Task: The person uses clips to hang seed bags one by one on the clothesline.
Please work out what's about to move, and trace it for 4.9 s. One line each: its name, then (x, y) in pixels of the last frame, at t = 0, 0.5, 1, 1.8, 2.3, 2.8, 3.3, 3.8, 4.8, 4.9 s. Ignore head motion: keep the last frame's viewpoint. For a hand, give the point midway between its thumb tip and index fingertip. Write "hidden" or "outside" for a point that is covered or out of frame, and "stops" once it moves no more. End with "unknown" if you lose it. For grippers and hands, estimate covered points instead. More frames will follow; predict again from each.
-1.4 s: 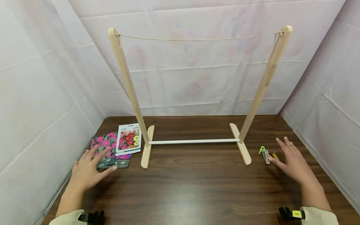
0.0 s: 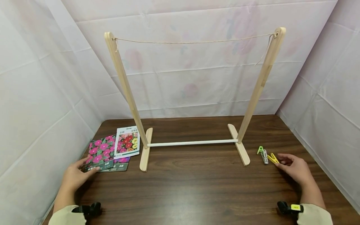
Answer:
yellow clothespin: (273, 159) (274, 160) (274, 160) (271, 158) (277, 158) (280, 158) (280, 158) (280, 158) (280, 158) (286, 166)
left hand: (87, 164) (87, 167) (89, 168) (90, 165) (87, 167) (86, 168) stops
right hand: (274, 161) (278, 162) (277, 161) (270, 157) (278, 158) (276, 158) (275, 162) (277, 162) (277, 162) (282, 169)

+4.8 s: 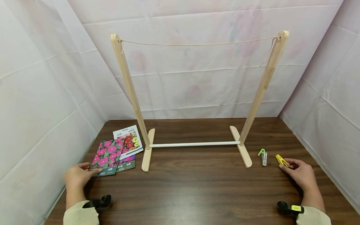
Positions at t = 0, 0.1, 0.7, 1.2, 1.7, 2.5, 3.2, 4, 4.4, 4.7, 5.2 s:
green seed packet with pink flowers: (107, 157) (107, 157) (104, 157) (101, 153) (100, 153) (101, 146) (106, 144) (121, 142) (127, 141) (128, 141) (131, 140)
yellow clothespin: (282, 161) (288, 169) (290, 167) (291, 164) (288, 159) (287, 150) (280, 148) (274, 147) (272, 145) (269, 147) (263, 145)
left hand: (89, 168) (87, 168) (84, 168) (83, 166) (81, 166) (84, 160) (90, 158) (103, 156) (108, 155) (108, 156) (111, 153)
right hand: (279, 164) (284, 172) (288, 170) (290, 168) (285, 163) (286, 154) (280, 152) (272, 151) (270, 149) (267, 151) (262, 149)

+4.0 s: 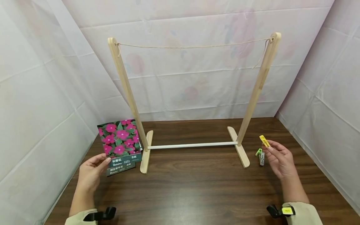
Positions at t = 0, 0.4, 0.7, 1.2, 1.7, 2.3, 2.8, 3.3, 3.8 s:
green seed packet with pink flowers: (120, 143) (126, 142) (127, 142) (130, 141) stops
yellow clothespin: (265, 141) (263, 140) (261, 141) (255, 140) (248, 140) (240, 135) (235, 131) (230, 129) (223, 128)
left hand: (103, 158) (109, 157) (109, 157) (111, 155) stops
right hand: (264, 145) (262, 144) (259, 145) (254, 144) (248, 143) (240, 138) (235, 134) (230, 130) (224, 128)

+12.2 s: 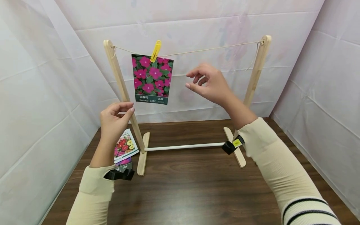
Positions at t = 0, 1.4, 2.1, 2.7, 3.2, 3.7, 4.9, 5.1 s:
left hand: (128, 106) (125, 123) (119, 131) (110, 138) (105, 142) (106, 145) (109, 154) (108, 154)
right hand: (182, 81) (203, 113) (220, 122) (239, 126) (253, 127) (259, 134) (253, 146) (253, 148)

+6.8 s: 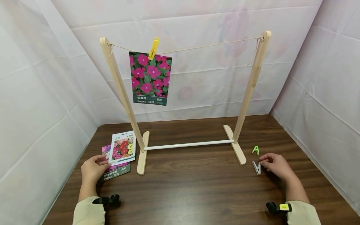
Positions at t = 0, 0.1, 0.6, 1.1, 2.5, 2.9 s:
white seed packet with multicolored flowers: (123, 148) (124, 148) (124, 148) (122, 148) (118, 146) (115, 144)

